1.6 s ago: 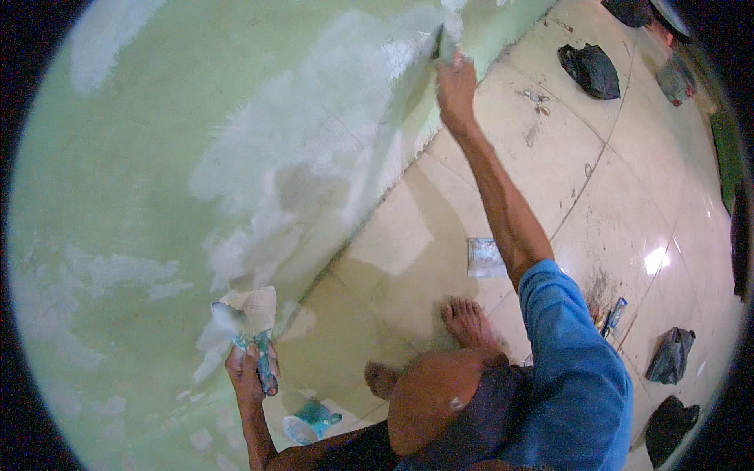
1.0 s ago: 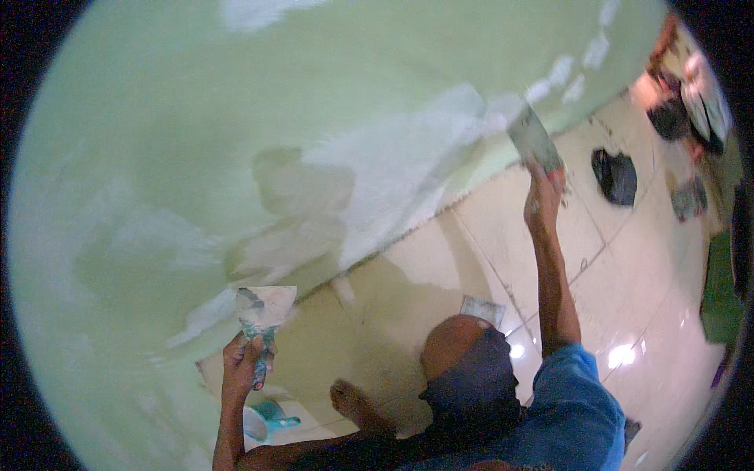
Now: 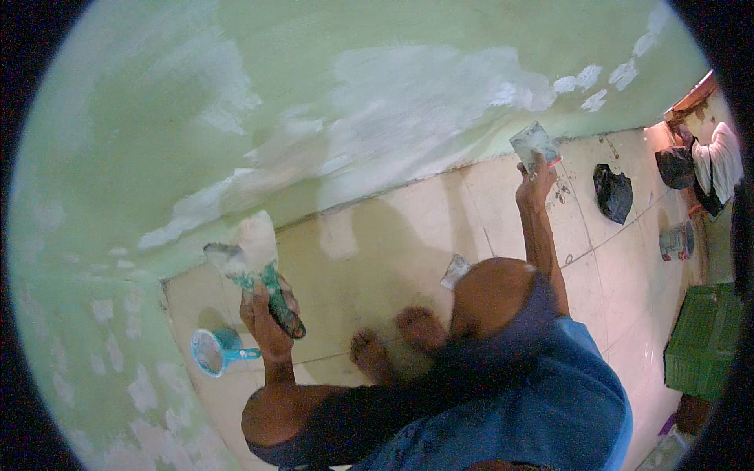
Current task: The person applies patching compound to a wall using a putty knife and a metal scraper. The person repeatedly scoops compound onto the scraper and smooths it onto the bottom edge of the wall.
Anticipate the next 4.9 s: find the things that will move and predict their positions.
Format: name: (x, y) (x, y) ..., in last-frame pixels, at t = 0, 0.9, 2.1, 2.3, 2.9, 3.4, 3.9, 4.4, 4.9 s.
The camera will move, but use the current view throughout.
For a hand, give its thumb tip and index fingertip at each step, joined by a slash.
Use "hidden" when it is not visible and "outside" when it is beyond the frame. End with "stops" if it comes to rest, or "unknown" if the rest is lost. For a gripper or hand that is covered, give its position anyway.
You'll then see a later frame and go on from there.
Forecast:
teal-handled putty knife: (260, 274) (223, 255) (239, 243) (244, 245) (274, 238) (294, 238) (293, 236) (327, 213) (345, 184)
rectangular metal scraper with orange edge: (536, 148) (510, 156) (462, 164) (453, 187) (503, 148) (575, 126) (492, 115) (570, 77) (470, 145)
left hand: (260, 282)/(273, 279) (217, 262)/(231, 267) (232, 250)/(244, 266) (237, 253)/(249, 267) (273, 244)/(279, 262) (289, 245)/(296, 261) (288, 241)/(292, 258) (321, 226)/(325, 240) (340, 201)/(349, 215)
right hand: (535, 154)/(536, 149) (506, 163)/(505, 158) (446, 169)/(471, 157) (443, 196)/(456, 178) (491, 155)/(496, 149) (571, 127)/(570, 129) (506, 130)/(510, 110) (519, 94)/(526, 75) (476, 125)/(470, 114)

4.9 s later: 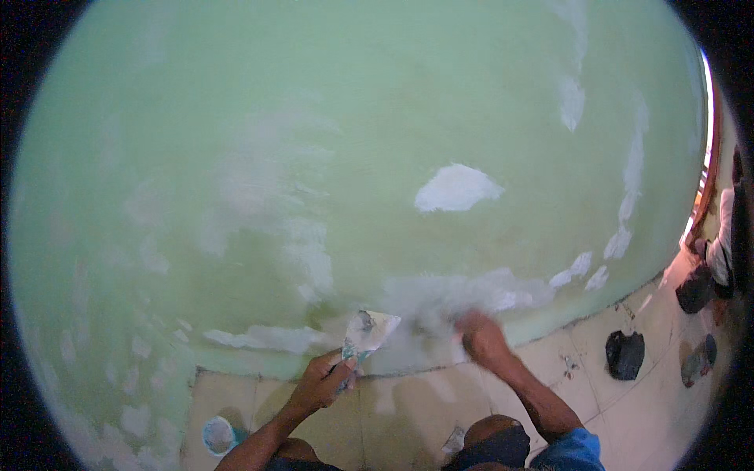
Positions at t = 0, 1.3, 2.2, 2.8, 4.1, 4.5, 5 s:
teal-handled putty knife: (357, 349) (340, 338) (359, 346) (358, 346) (195, 275) (42, 311) hidden
rectangular metal scraper with orange edge: (459, 336) (406, 336) (443, 209) (497, 104) (393, 185) (436, 241) (506, 224)
left hand: (351, 357)/(355, 369) (336, 349)/(347, 351) (352, 361)/(362, 368) (351, 361)/(360, 369) (180, 275)/(184, 309) (31, 307)/(39, 339) unknown
right hand: (465, 321)/(463, 312) (426, 353)/(399, 342) (461, 222)/(439, 201) (517, 125)/(494, 91) (386, 202)/(395, 171) (419, 238)/(441, 236) (510, 229)/(514, 231)

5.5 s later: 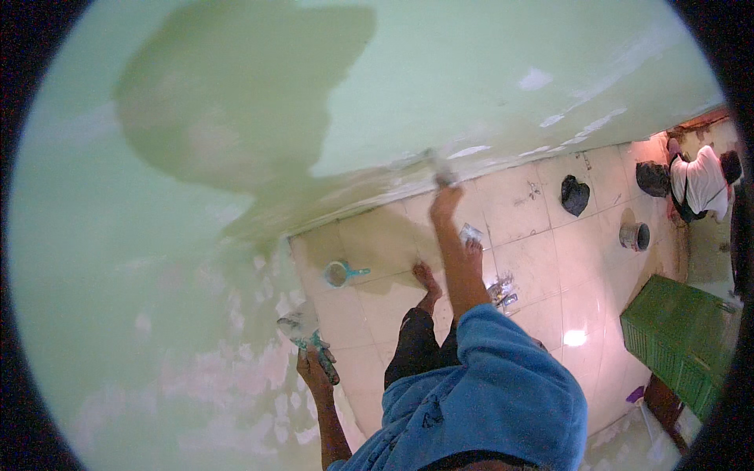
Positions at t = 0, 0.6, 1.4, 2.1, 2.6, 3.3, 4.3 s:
teal-handled putty knife: (310, 341) (327, 341) (326, 313) (311, 306) (306, 304) (413, 340) (477, 374)
rectangular metal scraper with orange edge: (441, 170) (520, 145) (392, 187) (334, 254) (318, 285) (389, 349) (430, 355)
left hand: (309, 347)/(321, 346) (326, 349)/(337, 347) (326, 322)/(334, 316) (301, 316)/(308, 305) (299, 303)/(311, 294) (417, 340)/(412, 337) (480, 381)/(475, 368)
right hand: (442, 179)/(448, 173) (512, 150)/(513, 148) (404, 195)/(405, 188) (368, 225)/(340, 237) (361, 303)/(312, 290) (409, 337)/(386, 353) (416, 359)/(411, 355)

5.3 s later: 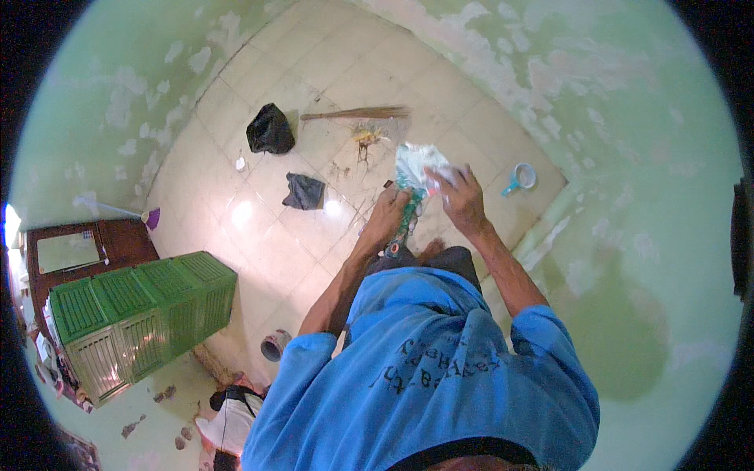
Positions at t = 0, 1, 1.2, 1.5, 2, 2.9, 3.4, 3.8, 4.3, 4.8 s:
teal-handled putty knife: (411, 191) (338, 180) (353, 153) (359, 150) (363, 145) (375, 166) (391, 149) (393, 141) (379, 162) (397, 145)
rectangular metal scraper with orange edge: (435, 170) (379, 112) (377, 118) (380, 116) (382, 113) (381, 112) (376, 126) (376, 124) (373, 117) (374, 124)
left hand: (410, 188)/(415, 195) (337, 179)/(333, 171) (354, 155)/(339, 137) (366, 150)/(372, 145) (373, 135)/(384, 139) (378, 154)/(378, 146) (375, 151)/(378, 145) (377, 150)/(380, 147) (367, 149)/(370, 147) (370, 145)/(373, 149)
right hand: (442, 188)/(430, 172) (392, 117)/(395, 113) (389, 127)/(393, 123) (389, 128)/(396, 126) (391, 132)/(377, 131) (379, 152)/(370, 163) (400, 132)/(386, 146) (394, 121)/(388, 133) (379, 148)/(378, 161) (394, 131)/(386, 144)

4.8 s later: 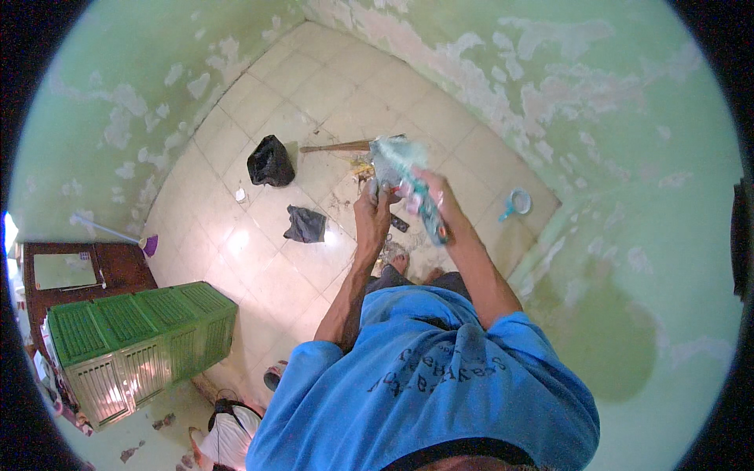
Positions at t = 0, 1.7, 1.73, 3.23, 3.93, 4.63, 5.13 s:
teal-handled putty knife: (412, 185) (434, 168) (434, 169) (387, 193) (385, 193) (389, 186) (396, 203)
rectangular metal scraper with orange edge: (389, 165) (420, 157) (419, 157) (377, 158) (366, 165) (364, 165) (375, 178)
left hand: (386, 186)/(387, 189) (418, 186)/(407, 169) (417, 184)/(408, 170) (377, 180)/(376, 176) (371, 177)/(369, 171) (369, 175)/(370, 174) (375, 189)/(373, 184)
right hand: (410, 173)/(402, 184) (439, 151)/(420, 153) (439, 151)/(419, 153) (390, 177)/(382, 189) (390, 178)/(385, 189) (392, 175)/(385, 181) (399, 186)/(398, 196)

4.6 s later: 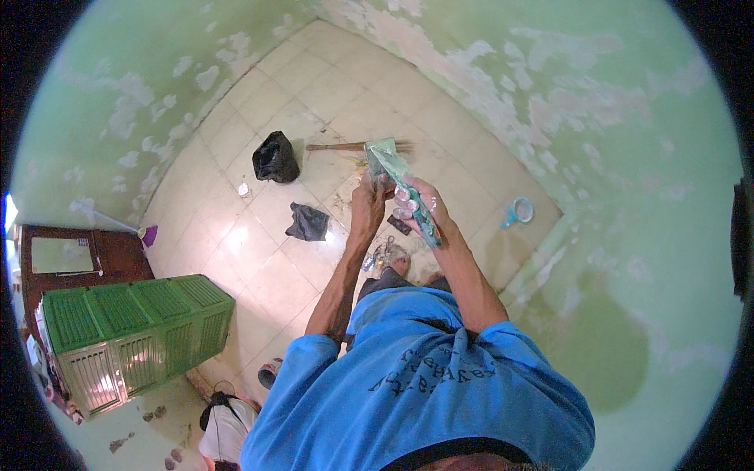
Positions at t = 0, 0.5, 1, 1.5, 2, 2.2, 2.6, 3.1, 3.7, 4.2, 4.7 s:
teal-handled putty knife: (403, 188) (408, 206) (442, 180) (433, 175) (451, 187) (431, 199) (409, 149) (412, 173) (440, 169) (425, 200) (445, 159)
rectangular metal scraper with orange edge: (379, 166) (389, 180) (393, 184) (390, 193) (370, 172) (366, 170) (360, 192) (324, 203) (371, 185) (357, 182) (372, 187)
left hand: (384, 176)/(384, 176) (388, 190)/(386, 185) (388, 198)/(385, 191) (381, 197)/(388, 189) (363, 181)/(362, 179) (365, 180)/(363, 179) (361, 207)/(354, 203) (322, 219)/(317, 214) (354, 184)/(362, 182) (346, 189)/(347, 191) (358, 192)/(358, 192)
right hand: (407, 177)/(400, 183) (412, 189)/(411, 199) (440, 170)/(435, 178) (438, 177)/(425, 164) (449, 202)/(450, 190) (428, 209)/(429, 182) (407, 156)/(409, 156) (412, 173)/(413, 180) (441, 172)/(446, 176) (428, 206)/(422, 184) (438, 171)/(425, 174)

